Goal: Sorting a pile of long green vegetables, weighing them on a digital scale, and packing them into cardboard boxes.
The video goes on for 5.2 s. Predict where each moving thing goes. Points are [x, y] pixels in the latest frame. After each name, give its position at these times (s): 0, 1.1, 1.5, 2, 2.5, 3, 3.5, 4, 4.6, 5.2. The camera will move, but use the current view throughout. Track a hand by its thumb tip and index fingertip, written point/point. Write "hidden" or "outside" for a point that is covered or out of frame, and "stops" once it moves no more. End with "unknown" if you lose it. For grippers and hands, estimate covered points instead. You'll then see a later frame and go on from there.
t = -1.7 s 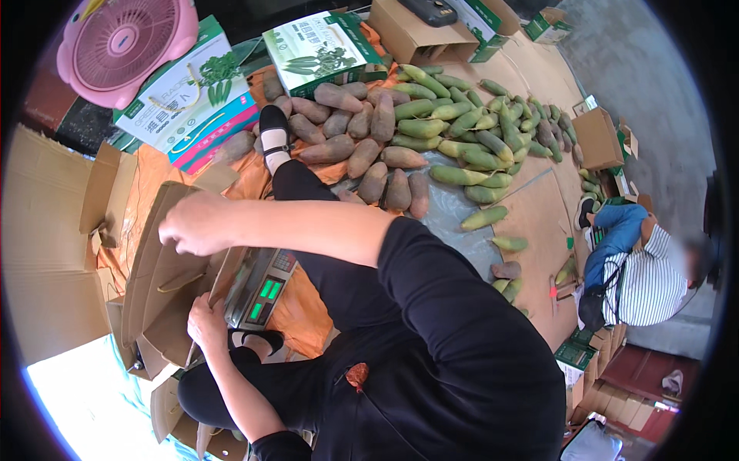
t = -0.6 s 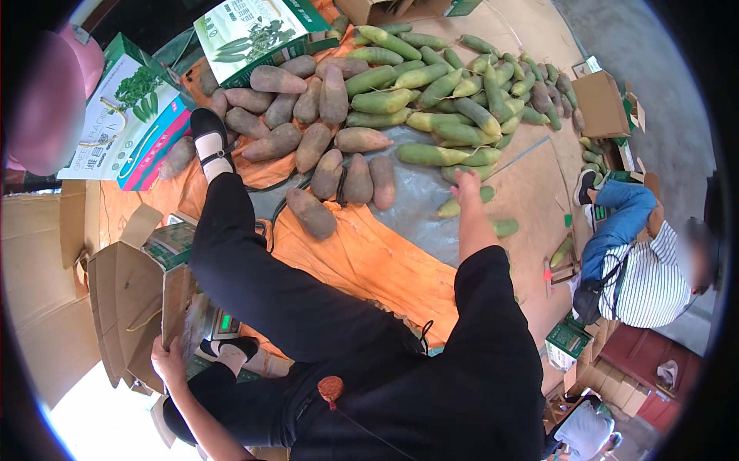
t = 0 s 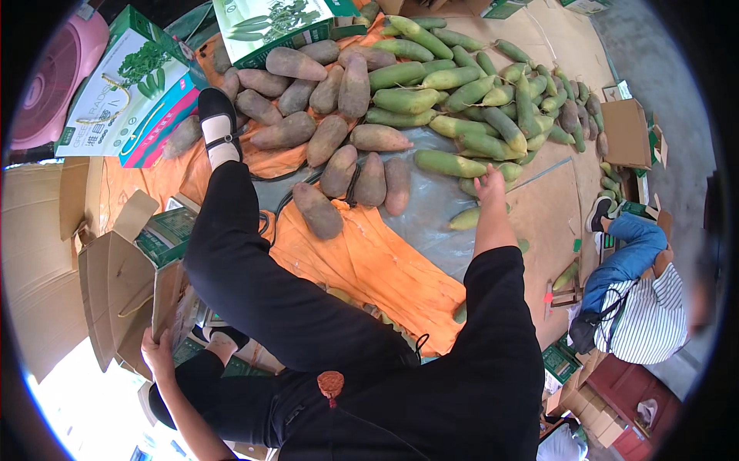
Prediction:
long green radish: [449, 164] [253, 161] [105, 322] [133, 299] [153, 285] hidden hidden hidden hidden hidden
long green radish: [466, 218] [466, 218] [466, 218] [466, 218] [466, 218] [466, 218] [466, 218] [466, 218] [471, 220] [428, 236]
left hand: [165, 332]/[160, 330] [174, 326]/[169, 320] [172, 325]/[165, 317] [173, 324]/[169, 325] [172, 325]/[166, 323] [172, 323]/[163, 316] [173, 318]/[167, 313] [167, 331]/[161, 326] stops
right hand: [489, 161]/[489, 163] [370, 98]/[336, 103] [79, 310]/[92, 322] [122, 318]/[131, 322] [119, 309]/[126, 301] [129, 244]/[127, 234] [442, 225]/[443, 224] [456, 221]/[457, 226] [444, 227]/[445, 231] [413, 236]/[419, 234]

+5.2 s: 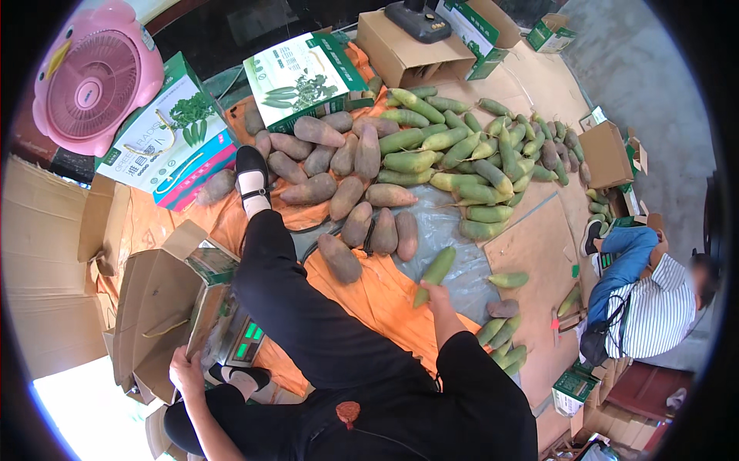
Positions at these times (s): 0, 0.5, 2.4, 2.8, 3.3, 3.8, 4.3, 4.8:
long green radish: [435, 274] [408, 234] [179, 328] stops
long green radish: [490, 331] [490, 331] [490, 331] [490, 331] [490, 331] [490, 331] [482, 328] [471, 320]
left hand: [195, 357]/[189, 351] [199, 352]/[190, 344] [197, 359]/[186, 346] [184, 348]/[177, 339] [172, 351]/[167, 344] [169, 354]/[164, 347] [165, 356]/[162, 347] [183, 357]/[175, 348]
right hand: [421, 281]/[426, 280] [402, 260]/[409, 240] [151, 317]/[144, 306] [377, 286]/[376, 282] [421, 336]/[421, 331] [473, 336]/[477, 335] [464, 331]/[467, 334] [455, 315]/[454, 320]

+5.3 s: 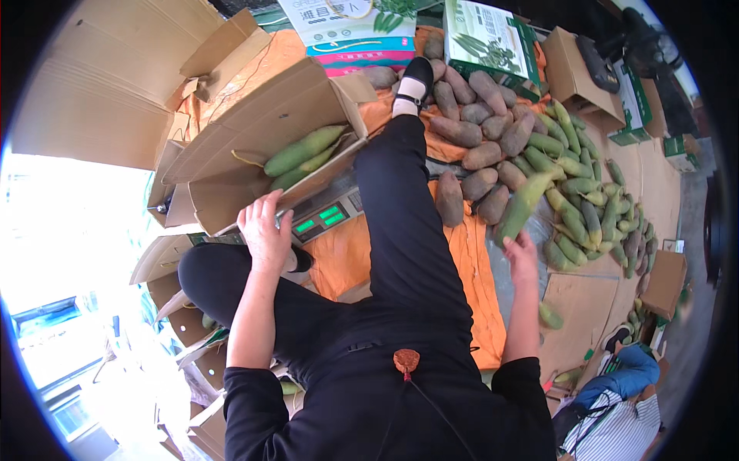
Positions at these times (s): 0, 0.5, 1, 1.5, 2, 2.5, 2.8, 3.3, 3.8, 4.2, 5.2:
long green radish: [522, 205] [285, 100] [308, 145] stops
thick green radish: [543, 163] [543, 163] [543, 163] [543, 163] [543, 163] [543, 163] [545, 163] [547, 173] [534, 213] [546, 145] [256, 181]
left hand: [288, 214]/[279, 191] [286, 214]/[276, 191] [281, 209]/[273, 185] [277, 203]/[268, 182] [274, 205]/[264, 184] [273, 210]/[260, 190] [272, 211]/[258, 192] [269, 209]/[255, 194] [282, 207]/[266, 187] [290, 218]/[278, 182] [295, 217]/[292, 192]
right hand: [504, 241]/[508, 225] [344, 137]/[332, 91] [328, 134]/[326, 100] [486, 226]/[489, 219] [489, 230]/[492, 225] [527, 182]/[529, 174] [535, 161]/[536, 152] [528, 171]/[527, 165] [531, 212]/[546, 206] [555, 162]/[574, 143] [266, 165]/[271, 141]

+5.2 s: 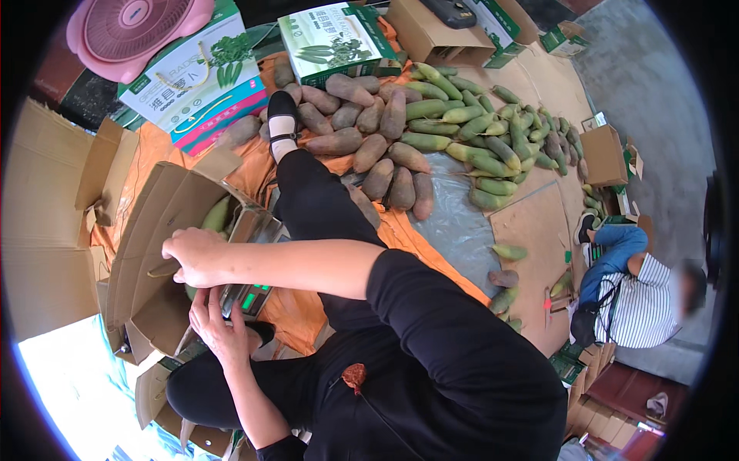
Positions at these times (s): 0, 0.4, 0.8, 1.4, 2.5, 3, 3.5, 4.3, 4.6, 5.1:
pale green radish: [462, 115] [462, 115] [462, 115] [462, 115] [464, 127] [459, 184] [453, 166] [168, 241] [199, 251] [199, 251]
left hand: [232, 306]/[217, 286] [227, 300]/[205, 278] [217, 295]/[185, 280] [219, 298]/[188, 286] [217, 298]/[189, 289] [227, 302]/[199, 280] [203, 307]/[166, 299] [188, 315]/[162, 312] [184, 317]/[160, 313] [176, 319]/[155, 315]
right hand: [182, 276]/[176, 251] [327, 144]/[325, 136] [404, 179]/[405, 179] [434, 143]/[433, 135] [449, 145]/[451, 146] [454, 203]/[454, 200] [476, 136]/[477, 136] [101, 231]/[100, 218] [212, 155]/[211, 139] [419, 209]/[418, 204]

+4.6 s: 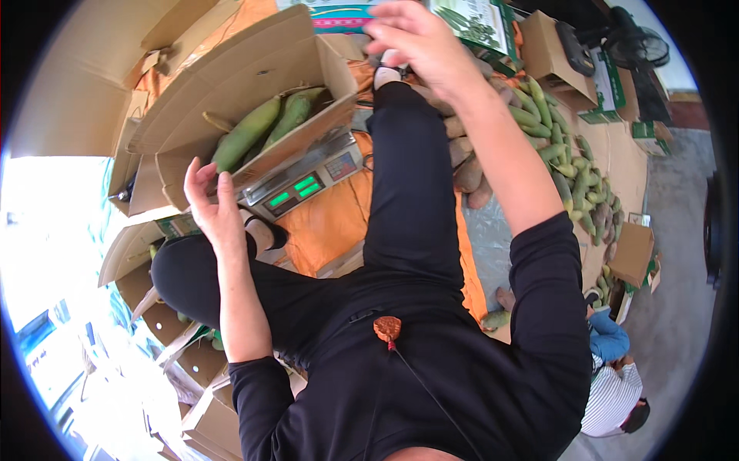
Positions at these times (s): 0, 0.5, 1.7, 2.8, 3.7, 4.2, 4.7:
right hand: [380, 30]/[377, 19] [481, 197]/[481, 192] [446, 231]/[445, 228] [442, 231]/[441, 228] [491, 156]/[491, 154] [491, 136]/[495, 133] [490, 142]/[498, 134]

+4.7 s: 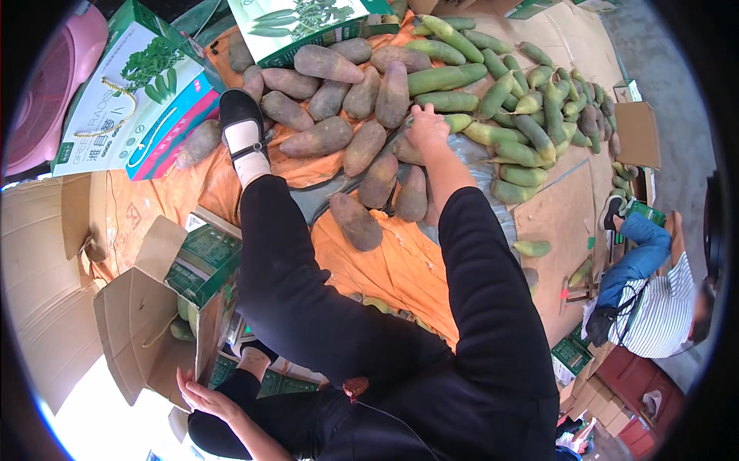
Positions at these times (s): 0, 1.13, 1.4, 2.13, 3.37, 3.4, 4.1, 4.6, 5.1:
long green radish: [442, 122] [476, 173] [450, 154] [158, 328] [178, 312] stops
right hand: [412, 133]/[417, 115] [496, 172]/[496, 163] [505, 164]/[497, 146] [150, 312]/[147, 295] [407, 270]/[406, 267] stops

